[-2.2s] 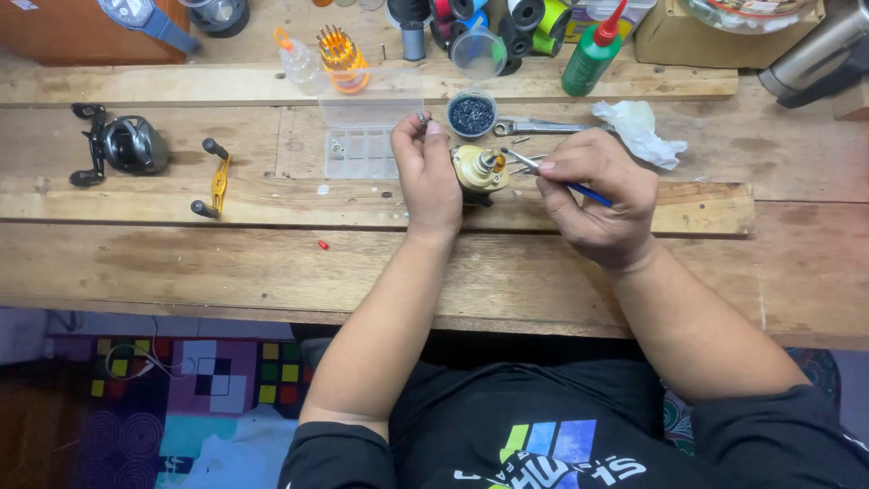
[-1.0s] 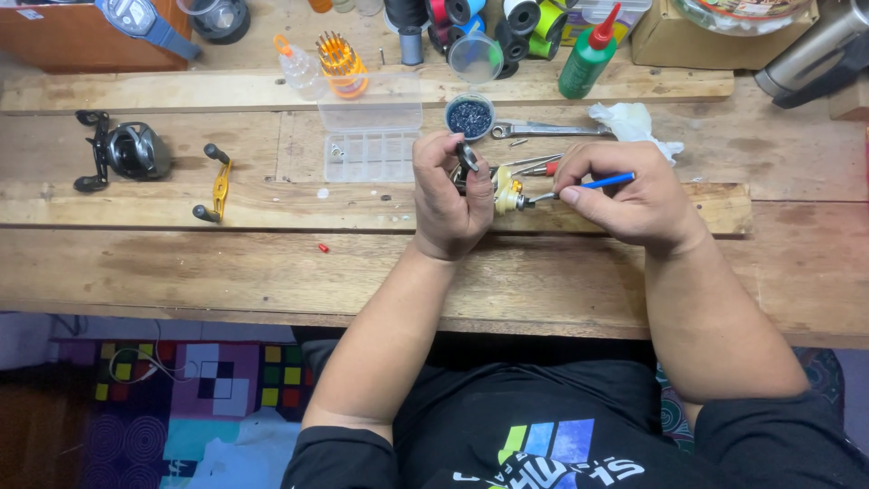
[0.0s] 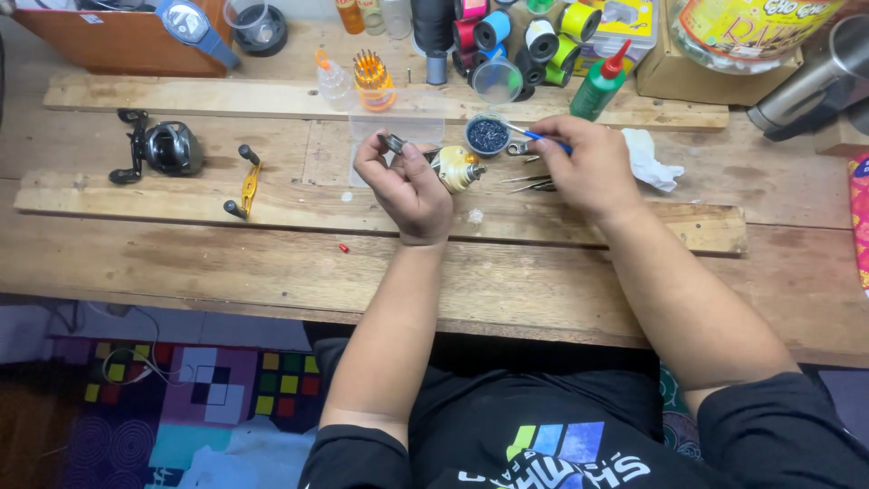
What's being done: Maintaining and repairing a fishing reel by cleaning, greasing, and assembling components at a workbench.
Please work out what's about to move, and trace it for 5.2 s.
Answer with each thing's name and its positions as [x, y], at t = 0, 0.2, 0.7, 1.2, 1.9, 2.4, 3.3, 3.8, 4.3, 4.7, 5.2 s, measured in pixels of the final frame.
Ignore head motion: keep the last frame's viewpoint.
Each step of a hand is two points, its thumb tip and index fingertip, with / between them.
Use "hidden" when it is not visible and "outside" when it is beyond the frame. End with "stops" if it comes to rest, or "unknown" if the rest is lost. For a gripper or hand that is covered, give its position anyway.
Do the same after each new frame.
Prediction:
cream and black baitcasting reel: [452, 168] [454, 167] [471, 186] [512, 217] [569, 188] [592, 175] [585, 175] [579, 181] [589, 177] stops
small blue-handled brush: [535, 136] [504, 123] [485, 125] [505, 133] stops
dark metal star drag wheel: [394, 143] [395, 142] [431, 131] [487, 147] [475, 143] [525, 171] [536, 179] [542, 184] [529, 183] [532, 175] [541, 178]
left hand: [407, 151]/[384, 134] [406, 149]/[385, 132] [427, 141]/[424, 124] [487, 156]/[488, 134] [479, 154]/[473, 133] [535, 184]/[525, 156] [540, 187]/[535, 166] [543, 192]/[547, 171] [523, 171]/[526, 181] [526, 172]/[531, 192] [535, 183]/[527, 136]
right hand: [542, 138]/[533, 128] [511, 127]/[515, 127] [505, 135]/[500, 122] [530, 188]/[502, 190] [582, 182]/[556, 149] [593, 183]/[598, 138] [587, 178]/[587, 142] [585, 171]/[573, 161] [587, 188]/[586, 142] [590, 182]/[593, 137] [599, 177]/[591, 139]

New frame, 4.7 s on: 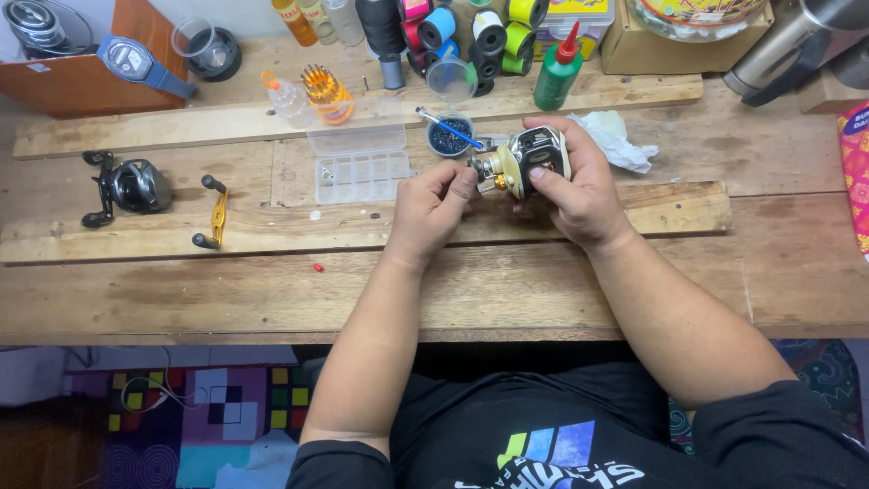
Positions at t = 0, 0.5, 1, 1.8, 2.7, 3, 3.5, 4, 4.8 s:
left hand: [468, 167]/[478, 187] [477, 178]/[460, 132] [472, 176]/[472, 161] [479, 179]/[486, 150] [478, 177]/[475, 165] [466, 164]/[478, 184] [479, 175]/[471, 154] [482, 181]/[481, 159] [468, 165]/[475, 186]

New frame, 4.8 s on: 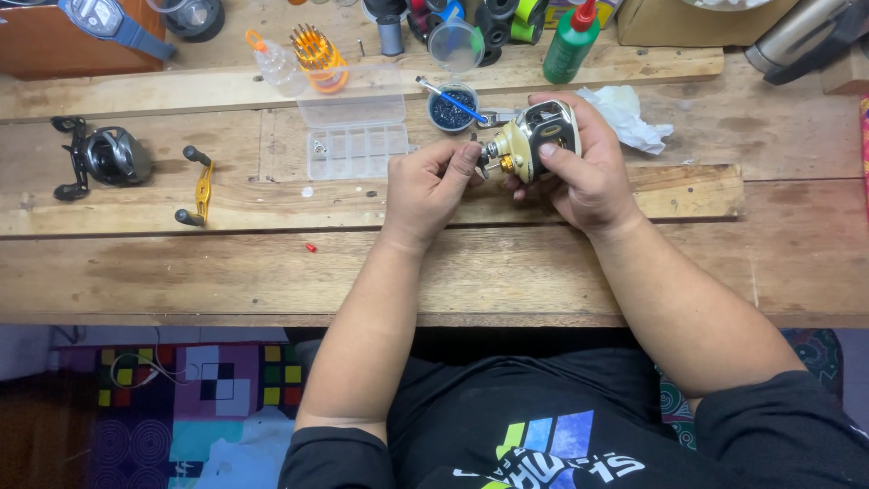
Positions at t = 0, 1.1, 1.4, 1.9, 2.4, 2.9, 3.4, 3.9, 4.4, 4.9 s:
left hand: [473, 144]/[480, 167] [488, 160]/[484, 135] [479, 151]/[487, 161] [479, 156]/[483, 151] [486, 159]/[477, 121] [470, 145]/[478, 168] [464, 158]/[467, 178] [468, 149]/[466, 136] [481, 161]/[469, 131] [461, 166]/[465, 139]

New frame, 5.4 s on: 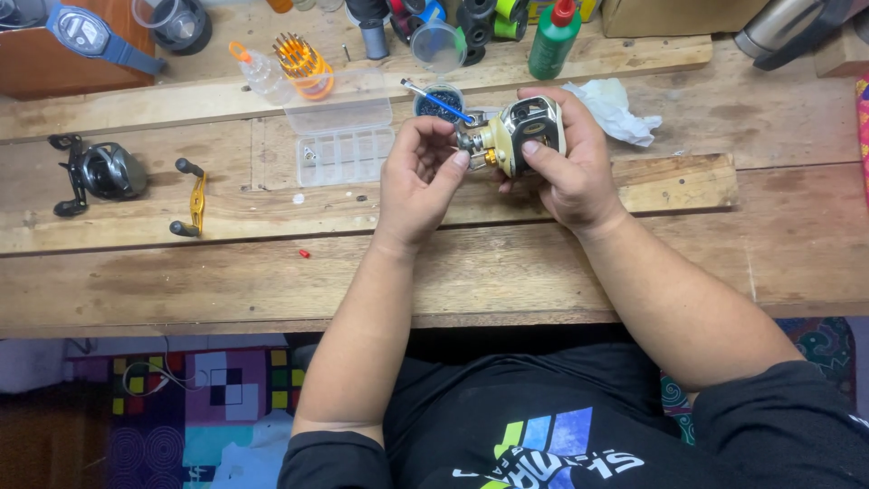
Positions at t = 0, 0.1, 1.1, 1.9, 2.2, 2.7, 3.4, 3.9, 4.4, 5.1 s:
left hand: [464, 157]/[450, 132] [468, 161]/[454, 132] [461, 154]/[464, 135] [467, 159]/[467, 134] [468, 158]/[466, 134] [466, 160]/[458, 134] [449, 139]/[452, 180] [458, 150]/[457, 136] [460, 153]/[456, 149] [457, 146]/[449, 119]
right hand: [524, 144]/[522, 97] [525, 144]/[523, 98] [537, 125]/[525, 112] [529, 130]/[523, 104] [529, 130]/[525, 106] [526, 143]/[523, 97] [519, 156]/[516, 105] [528, 144]/[527, 95] stops

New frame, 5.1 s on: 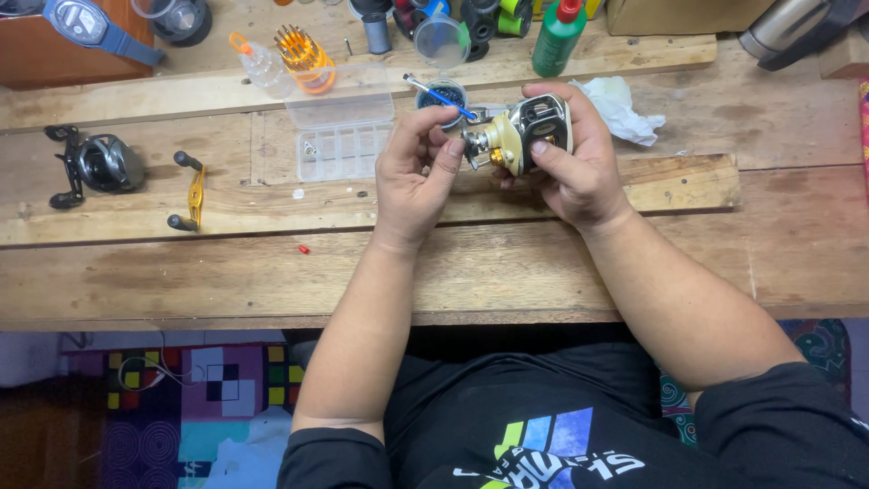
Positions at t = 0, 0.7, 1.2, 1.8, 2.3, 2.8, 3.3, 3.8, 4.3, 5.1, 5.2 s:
left hand: [460, 142]/[452, 115] [464, 153]/[467, 169] [455, 144]/[468, 118] [446, 141]/[458, 185] [444, 150]/[480, 151] [437, 142]/[463, 113] [445, 140]/[475, 155] [432, 143]/[475, 132] [440, 137]/[469, 119] [448, 141]/[470, 127] [452, 143]/[479, 161]

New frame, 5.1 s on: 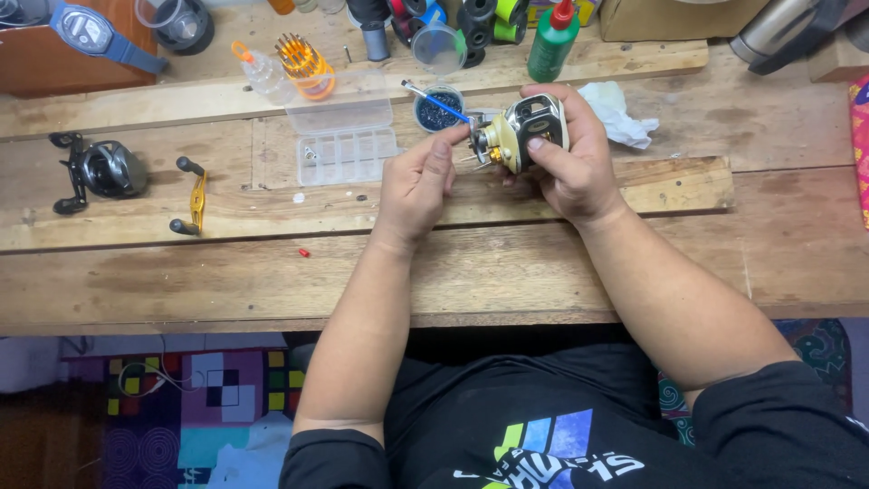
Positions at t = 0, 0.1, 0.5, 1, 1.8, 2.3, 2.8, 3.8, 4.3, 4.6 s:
cream and black baitcasting reel: [528, 133] [529, 132] [528, 130] [531, 130] [514, 138] [495, 170] [501, 173] [513, 177] stops
dark metal star drag wheel: [478, 141] [479, 141] [478, 141] [479, 141] [465, 146] [460, 158] [468, 166] [484, 164] stops
left hand: [446, 144]/[468, 131] [450, 146]/[476, 164] [452, 149]/[479, 155] [455, 146]/[467, 134] [454, 151]/[454, 154] [451, 156]/[449, 157] [464, 168]/[458, 170] [476, 170]/[474, 171] stops
right hand: [528, 142]/[526, 96] [529, 141]/[528, 94] [529, 138]/[527, 94] [531, 138]/[526, 92] [511, 162]/[508, 102] [481, 198]/[475, 137] [471, 193]/[482, 136] [496, 147]/[494, 152] [488, 166]/[492, 147] [491, 154]/[489, 149]

